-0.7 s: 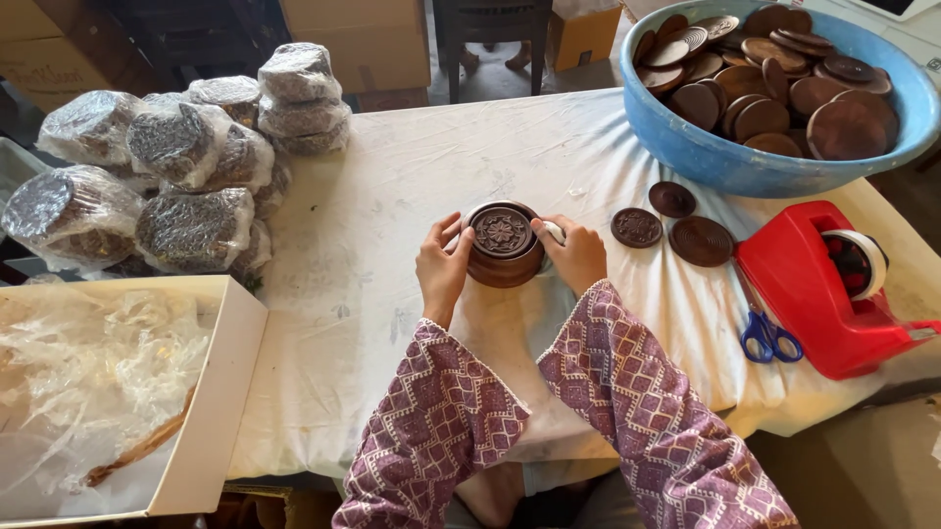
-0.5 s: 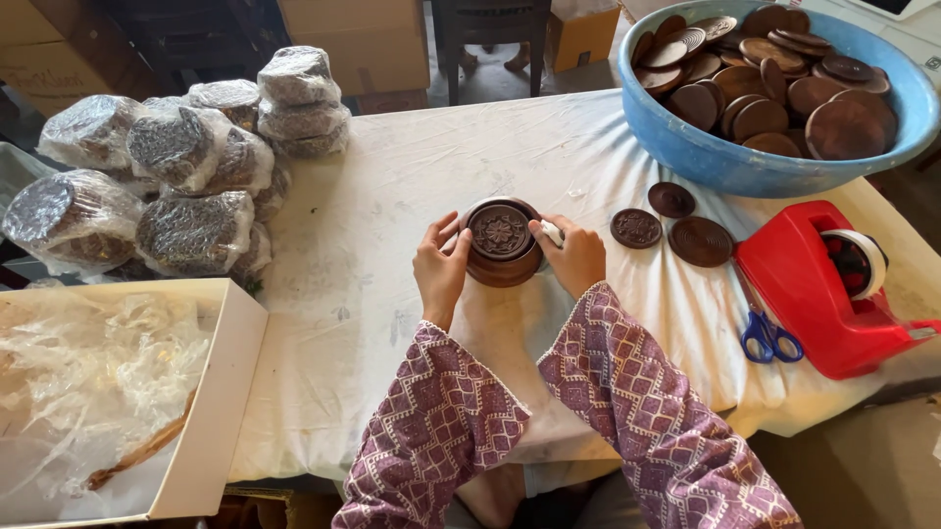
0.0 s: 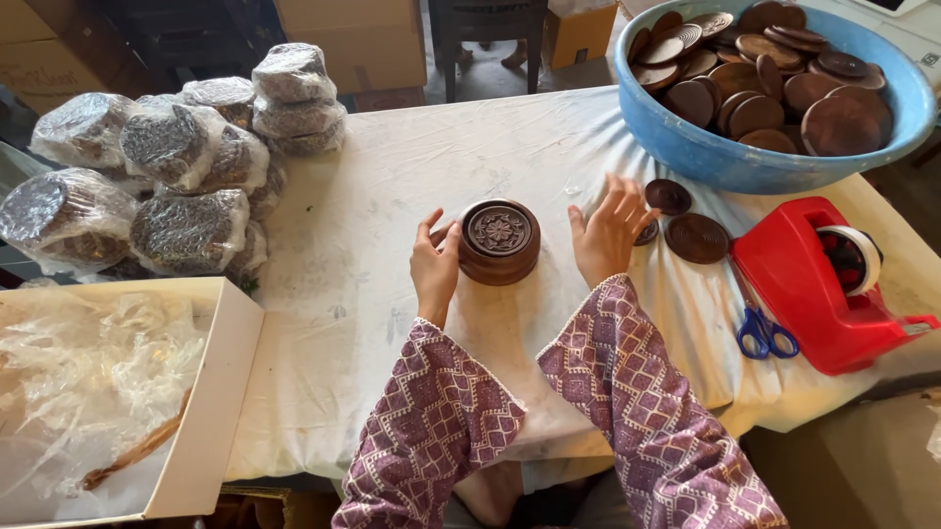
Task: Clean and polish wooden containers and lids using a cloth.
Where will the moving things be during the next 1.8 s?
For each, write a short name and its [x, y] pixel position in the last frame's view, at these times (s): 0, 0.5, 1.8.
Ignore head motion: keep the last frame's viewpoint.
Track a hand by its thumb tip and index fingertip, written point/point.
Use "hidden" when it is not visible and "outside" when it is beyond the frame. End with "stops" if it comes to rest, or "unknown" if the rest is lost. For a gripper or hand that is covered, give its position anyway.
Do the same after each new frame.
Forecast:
small white cloth: [579, 229] [618, 227] [618, 227]
left hand: [454, 225]/[437, 210] [457, 226]/[445, 212] [434, 223]/[418, 204]
right hand: [562, 200]/[607, 180] [490, 285]/[524, 195] [575, 201]/[604, 174]

